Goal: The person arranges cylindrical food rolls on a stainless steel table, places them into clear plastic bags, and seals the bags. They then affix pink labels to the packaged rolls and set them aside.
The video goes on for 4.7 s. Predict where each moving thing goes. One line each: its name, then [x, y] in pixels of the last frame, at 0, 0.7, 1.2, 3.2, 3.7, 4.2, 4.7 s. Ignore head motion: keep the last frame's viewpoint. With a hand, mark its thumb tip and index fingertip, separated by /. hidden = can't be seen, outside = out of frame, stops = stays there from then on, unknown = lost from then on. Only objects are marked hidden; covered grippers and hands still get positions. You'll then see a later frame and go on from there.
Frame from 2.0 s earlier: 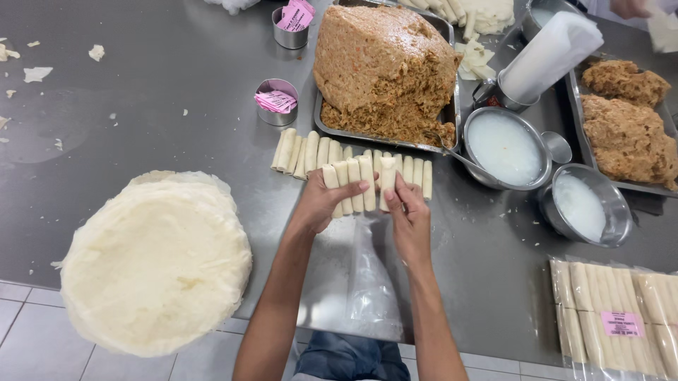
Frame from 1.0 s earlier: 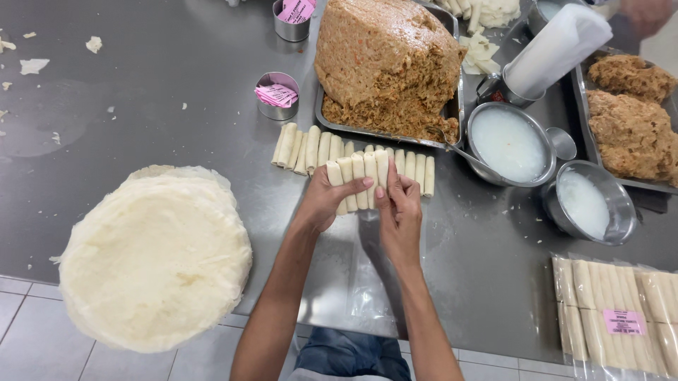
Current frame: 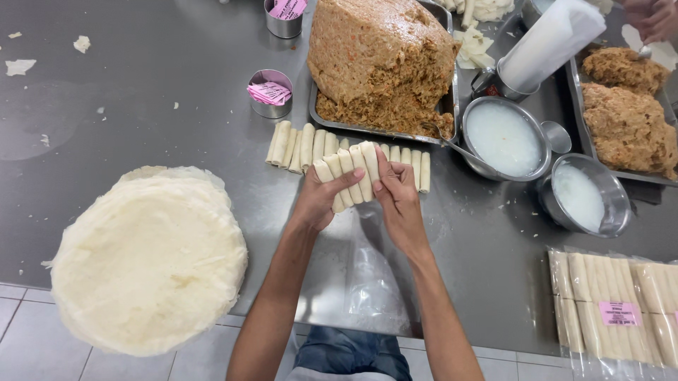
bunch of spring rolls: [347, 176] [336, 167] [361, 179] hidden hidden outside [494, 372]
spring roll: [425, 171] [421, 166] [389, 167] hidden hidden outside [524, 371]
left hand: [371, 168]/[361, 161] [356, 154]/[342, 138] [378, 178]/[369, 162] unknown
right hand: [380, 182]/[381, 148] [419, 172]/[429, 169] [395, 174]/[392, 153] unknown

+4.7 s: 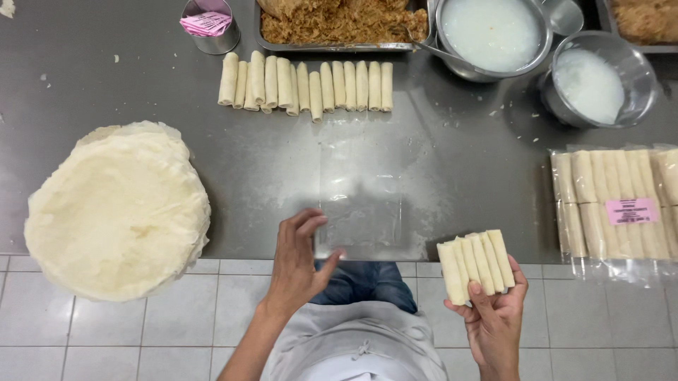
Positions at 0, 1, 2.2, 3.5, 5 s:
bunch of spring rolls: [476, 266] [379, 268] [391, 264] [380, 246] [256, 225]
spring roll: [501, 258] [401, 251] [414, 251] [416, 234] [276, 164]
left hand: [343, 250]/[325, 220] [347, 247]/[334, 254] [347, 250]/[337, 259] [389, 254]/[377, 269] [271, 216]/[269, 202]
right hand: [474, 284]/[505, 258] [387, 285]/[401, 249] [405, 286]/[420, 248] [424, 280]/[427, 239] [281, 211]/[282, 182]

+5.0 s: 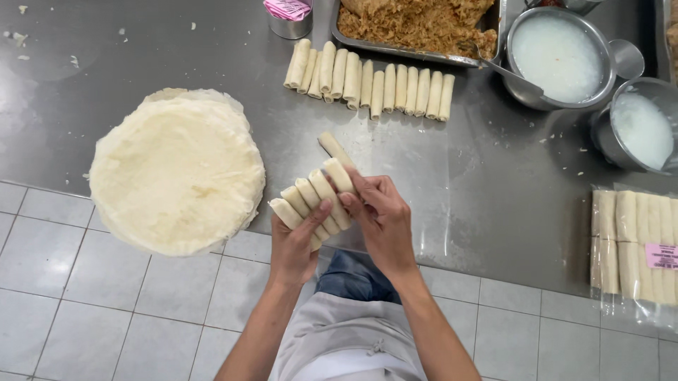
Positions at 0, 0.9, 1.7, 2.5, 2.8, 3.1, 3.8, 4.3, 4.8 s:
bunch of spring rolls: [315, 205] [294, 218] [261, 192] [336, 207] [337, 216] [342, 220] [464, 234] [432, 312] [443, 273]
clear plastic bag: [408, 185] [408, 185] [408, 185] [408, 185] [408, 185] [408, 185] [408, 185] [421, 197] [426, 201]
spring roll: hidden hidden [333, 92] [377, 193] [374, 198] [386, 209] [503, 225] [454, 290] [470, 269]
left hand: [330, 199]/[328, 185] [310, 210]/[310, 193] [272, 187]/[279, 166] [351, 211]/[347, 214] [361, 223]/[356, 223] [356, 229]/[353, 219] [394, 234]/[381, 162] [397, 235]/[398, 236] [409, 254]/[393, 264]
right hand: [343, 195]/[346, 168] [354, 135]/[360, 109] [336, 89]/[342, 98] [395, 209]/[393, 167] [381, 225]/[388, 179] [377, 252]/[397, 211] [459, 265]/[513, 231] [443, 336]/[454, 287] [441, 295]/[474, 271]

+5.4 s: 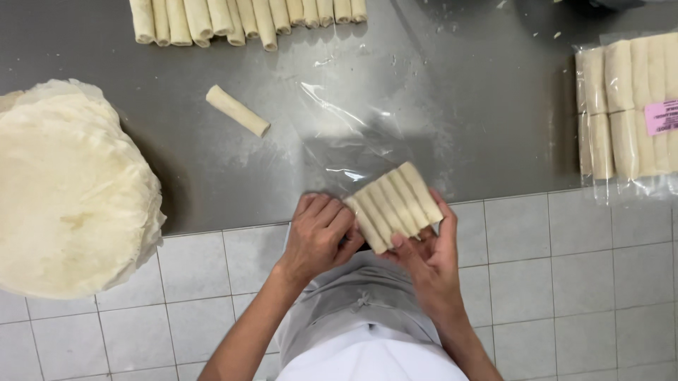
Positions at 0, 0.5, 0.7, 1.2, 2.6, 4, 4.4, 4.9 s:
bunch of spring rolls: [393, 207] [389, 200] [391, 191] [382, 175] [455, 54] [375, 173] [379, 158] [370, 156]
clear plastic bag: [355, 148] [353, 139] [363, 135] [368, 137] [444, 55] [395, 205] [402, 185] [395, 182]
spring roll: [421, 193] [419, 186] [425, 185] [413, 173] [508, 62] hidden hidden hidden
left hand: [350, 219]/[342, 231] [356, 223]/[347, 234] [357, 225]/[343, 238] [372, 256]/[369, 250] [473, 219]/[474, 193] [361, 170]/[339, 119] [362, 173]/[347, 124] [348, 174]/[344, 123]
right hand: [396, 238]/[430, 191] [397, 234]/[428, 186] [390, 226]/[434, 189] [383, 218]/[431, 184] [446, 158]/[535, 98] [398, 264]/[398, 235] [404, 224]/[397, 207] [398, 195]/[391, 182]

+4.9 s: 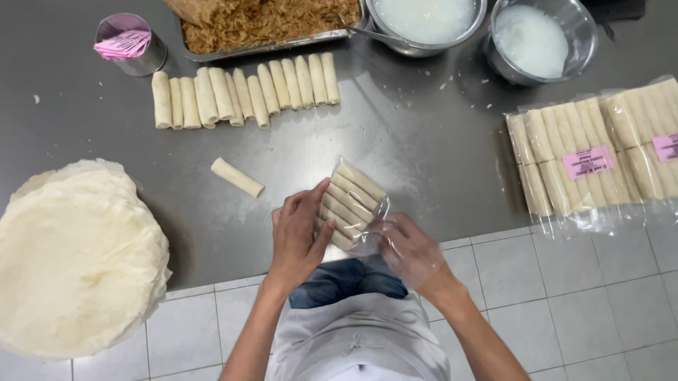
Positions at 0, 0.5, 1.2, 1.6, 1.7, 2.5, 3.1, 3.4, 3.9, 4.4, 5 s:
bunch of spring rolls: [349, 205] [336, 192] [325, 184] [321, 182] [320, 183] [235, 205] stops
clear plastic bag: [373, 226] [361, 222] [347, 209] [344, 206] [343, 207] [300, 228] stops
spring roll: [237, 177] [237, 177] [237, 177] [237, 177] [237, 177] [237, 177] [237, 177] [237, 177] [237, 177] [239, 192] [239, 188]
spring roll: hidden hidden hidden hidden hidden [206, 98] [212, 93] [214, 91] [220, 210] [206, 208] [203, 208]
left hand: [333, 221]/[327, 180] [318, 209]/[315, 167] [312, 199]/[295, 156] [314, 203]/[297, 164] [321, 208]/[298, 163] [165, 190]/[168, 162] [222, 161]/[207, 138] [251, 178]/[229, 155] [216, 203]/[226, 189] [213, 203]/[219, 184] [217, 200]/[226, 179]
right hand: [378, 238]/[371, 227] [357, 245]/[343, 231] [342, 237]/[329, 223] [338, 237]/[325, 222] [338, 238]/[324, 221] [258, 107]/[257, 112] [207, 95]/[213, 73] [211, 92]/[218, 71] [238, 243]/[199, 176] [220, 201]/[216, 182] [234, 217]/[220, 165]

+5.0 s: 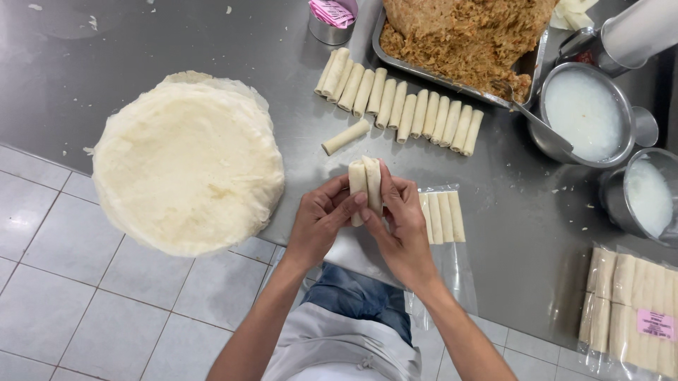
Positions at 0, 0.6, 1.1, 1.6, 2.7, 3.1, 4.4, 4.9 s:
spring roll: [373, 186] [324, 201] [346, 188] [332, 174] [344, 183] [349, 183] [316, 186] [340, 189]
spring roll: [358, 192] [312, 208] [335, 196] [321, 183] [329, 189] [335, 188] [304, 193] [329, 196]
spring roll: [346, 137] [343, 140] [363, 178] [343, 164] [357, 175] [363, 175] [326, 176] [354, 180]
spring roll: hidden hidden hidden hidden [378, 161] [380, 166] [337, 167] [367, 174]
spring roll: hidden hidden hidden hidden hidden hidden [359, 80] [379, 166]
left hand: [367, 191]/[372, 174] [324, 172]/[342, 171] [372, 169]/[370, 146] [347, 154]/[348, 138] [372, 160]/[368, 175] [373, 168]/[369, 177] [332, 165]/[337, 152] [365, 172]/[362, 178]
right hand: [365, 210]/[383, 163] [353, 139]/[343, 130] [371, 192]/[364, 156] [387, 146]/[374, 121] [379, 184]/[384, 147] [383, 187]/[386, 151] [355, 112]/[363, 93] [390, 179]/[381, 146]

